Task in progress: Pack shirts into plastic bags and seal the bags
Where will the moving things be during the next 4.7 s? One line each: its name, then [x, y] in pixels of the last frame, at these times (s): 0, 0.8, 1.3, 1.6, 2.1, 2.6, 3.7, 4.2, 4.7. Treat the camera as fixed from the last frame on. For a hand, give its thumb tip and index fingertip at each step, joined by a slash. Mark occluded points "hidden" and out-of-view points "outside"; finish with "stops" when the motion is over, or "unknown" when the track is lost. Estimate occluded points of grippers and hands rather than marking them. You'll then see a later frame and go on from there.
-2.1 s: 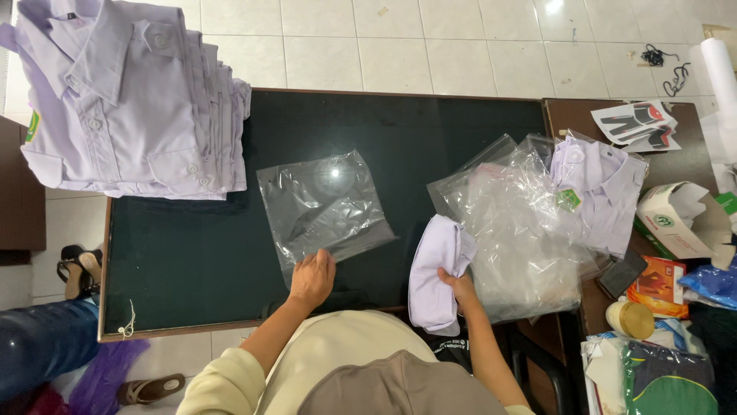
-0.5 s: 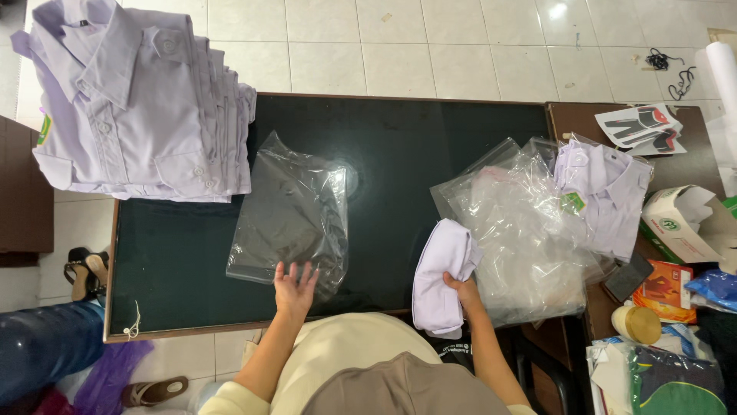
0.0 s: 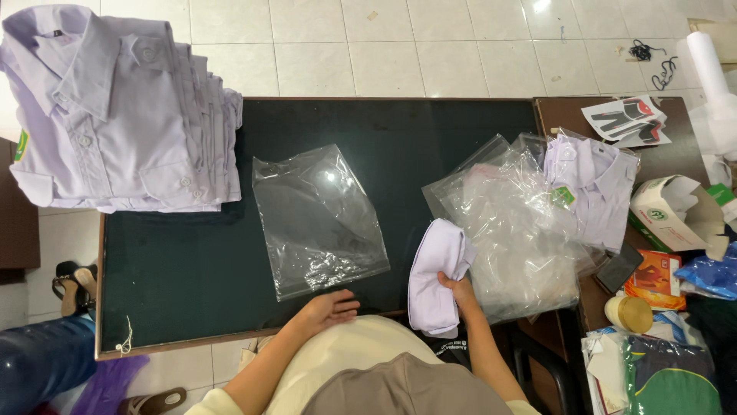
clear plastic bag: [319, 224] [321, 234] [327, 227] [335, 239] [351, 228] [358, 212] [416, 188] [448, 215] [394, 239]
folded lavender shirt: [438, 277] [439, 278] [438, 277] [451, 276] [403, 277] [390, 251] [409, 242] [428, 241] [392, 237]
left hand: [345, 295]/[350, 295] [323, 293]/[322, 293] [338, 286]/[337, 287] [363, 259]/[360, 265] [373, 243]/[373, 234] [405, 283]/[411, 266] [415, 264]/[439, 248] [429, 268]/[398, 212] [355, 264]/[364, 275]
right hand: [434, 280]/[445, 272] [434, 280]/[444, 274] [435, 279]/[444, 270] [447, 288]/[446, 269] [409, 290]/[407, 278] [397, 274]/[402, 260] [411, 252]/[418, 240] [429, 246]/[415, 240] [402, 252]/[406, 233]

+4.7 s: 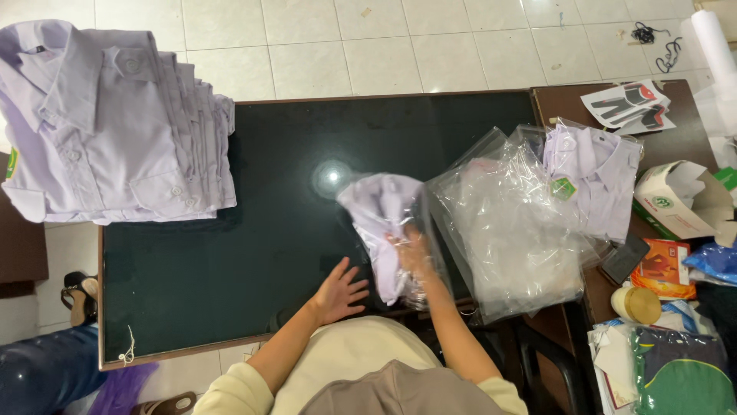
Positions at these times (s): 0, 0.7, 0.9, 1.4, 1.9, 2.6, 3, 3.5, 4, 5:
clear plastic bag: [389, 236] [380, 245] [384, 247] [376, 247] [373, 248] [359, 240] [352, 244] [339, 233] [348, 234] [370, 231]
folded lavender shirt: [387, 234] [375, 245] [382, 247] [376, 249] [373, 250] [359, 240] [352, 244] [339, 233] [348, 234] [370, 231]
left hand: [349, 262]/[360, 274] [381, 275]/[371, 280] [378, 277]/[366, 282] [371, 268]/[363, 279] [351, 281]/[361, 281] [328, 275]/[349, 280] [343, 277]/[372, 285] [336, 293]/[349, 285] [335, 283]/[340, 286] [363, 310]/[364, 268]
right hand: [397, 249]/[401, 230] [410, 241]/[406, 221] [412, 250]/[417, 221] [369, 248]/[389, 216] [369, 269]/[375, 236] [347, 308]/[346, 263] [353, 294]/[340, 268] [329, 288]/[322, 260] [345, 294]/[377, 246] [400, 249]/[397, 230]

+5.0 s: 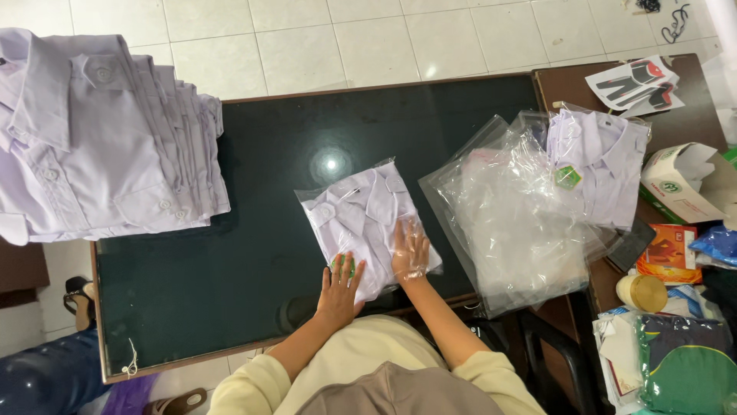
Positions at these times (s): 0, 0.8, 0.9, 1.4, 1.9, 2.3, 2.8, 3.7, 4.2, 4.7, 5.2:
clear plastic bag: [368, 231] [371, 232] [370, 232] [367, 235] [368, 234] [366, 231] [367, 235] [346, 205] stops
folded lavender shirt: [368, 231] [371, 232] [370, 232] [367, 235] [368, 234] [366, 231] [367, 232] [346, 205] [346, 199] stops
left hand: [365, 312]/[364, 270] [353, 279]/[326, 268] [350, 278]/[326, 271] [348, 275]/[324, 274] [351, 283]/[325, 270] [351, 285]/[325, 268] [352, 282]/[329, 274] [368, 286]/[364, 250] [337, 276]/[348, 251] [352, 247]/[372, 230] [316, 300]/[323, 281]
right hand: [400, 247]/[397, 228] [372, 281]/[374, 255] [368, 282]/[363, 261] [358, 283]/[346, 265] [356, 276]/[364, 245] [362, 275]/[376, 239] [373, 291]/[391, 245] [378, 253]/[369, 255] [388, 272]/[387, 256] [366, 295]/[359, 269] [419, 272]/[404, 266]

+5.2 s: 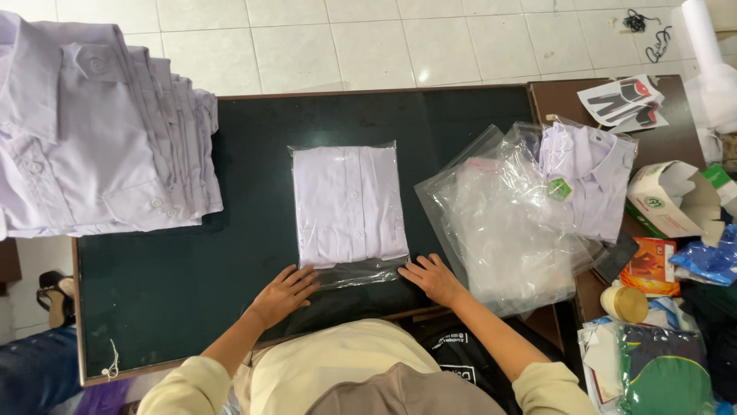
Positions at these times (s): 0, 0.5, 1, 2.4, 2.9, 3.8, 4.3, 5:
clear plastic bag: [349, 212] [349, 208] [347, 215] [361, 229] [351, 228] [337, 234] [329, 234] [336, 239]
folded lavender shirt: [349, 206] [349, 207] [347, 215] [361, 229] [351, 228] [337, 234] [329, 234] [336, 239]
left hand: [316, 309]/[322, 289] [303, 285]/[300, 285] [304, 272]/[300, 274] [354, 276]/[340, 277] [344, 272]/[340, 259] [347, 315]/[348, 268] [346, 320]/[354, 281] [333, 300]/[313, 274]
right hand: [418, 282]/[404, 277] [405, 270]/[408, 272] [402, 266]/[411, 263] [351, 300]/[355, 263] [393, 249]/[384, 248] [411, 243]/[413, 245] [376, 259]/[391, 235] [408, 267]/[410, 269]

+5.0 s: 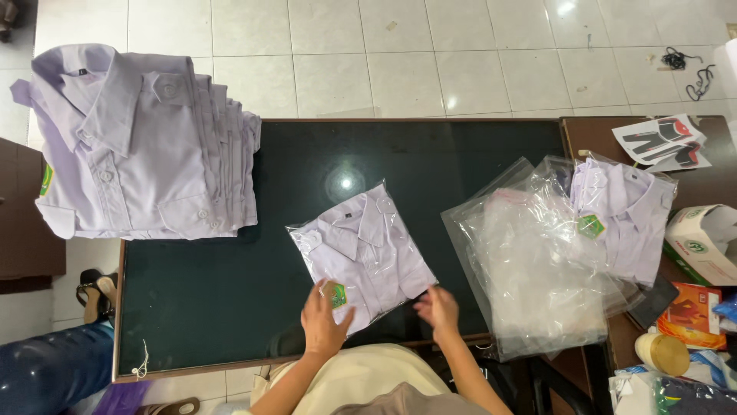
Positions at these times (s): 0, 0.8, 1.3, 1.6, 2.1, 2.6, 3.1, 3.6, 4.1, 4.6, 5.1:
clear plastic bag: [362, 258] [462, 260] [679, 211] [639, 214] [636, 206] [637, 218] stops
folded lavender shirt: [362, 258] [462, 260] [679, 211] [639, 214] [636, 206] [637, 218] stops
folded lavender shirt: [121, 148] [121, 148] [121, 148] [121, 148] [121, 148] [115, 150] [188, 187] [344, 276] [361, 279] [360, 273] [387, 265]
left hand: [353, 319]/[336, 291] [366, 307]/[369, 317] unknown
right hand: [430, 292]/[432, 294] [499, 273]/[487, 268] [693, 232]/[678, 226] [661, 242]/[645, 243] [649, 239]/[692, 254] [376, 253]/[369, 246] [261, 197]/[250, 205] [385, 282]/[391, 263] [410, 284]/[416, 286] [442, 261]/[441, 263] [519, 279]/[524, 287]

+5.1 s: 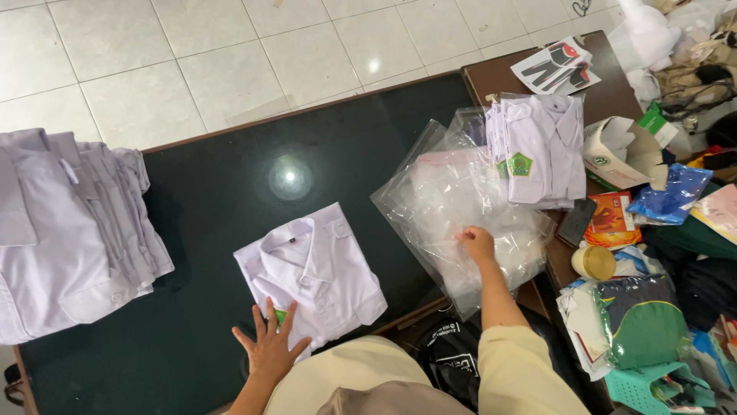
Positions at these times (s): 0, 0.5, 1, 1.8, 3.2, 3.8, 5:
clear plastic bag: [455, 225] [448, 209] [479, 199] [411, 209] [241, 298] [270, 302] [252, 272]
left hand: [312, 345]/[294, 310] [322, 335]/[306, 299] [322, 333]/[305, 300] [375, 264]/[375, 259] [257, 360]/[256, 366] [312, 313]/[296, 293] [288, 353]/[296, 362]
right hand: [458, 241]/[464, 247] [511, 212]/[514, 210] [556, 212]/[559, 216] [476, 244]/[475, 247] [347, 274]/[352, 270] [309, 288]/[318, 284] [274, 318]/[254, 340]

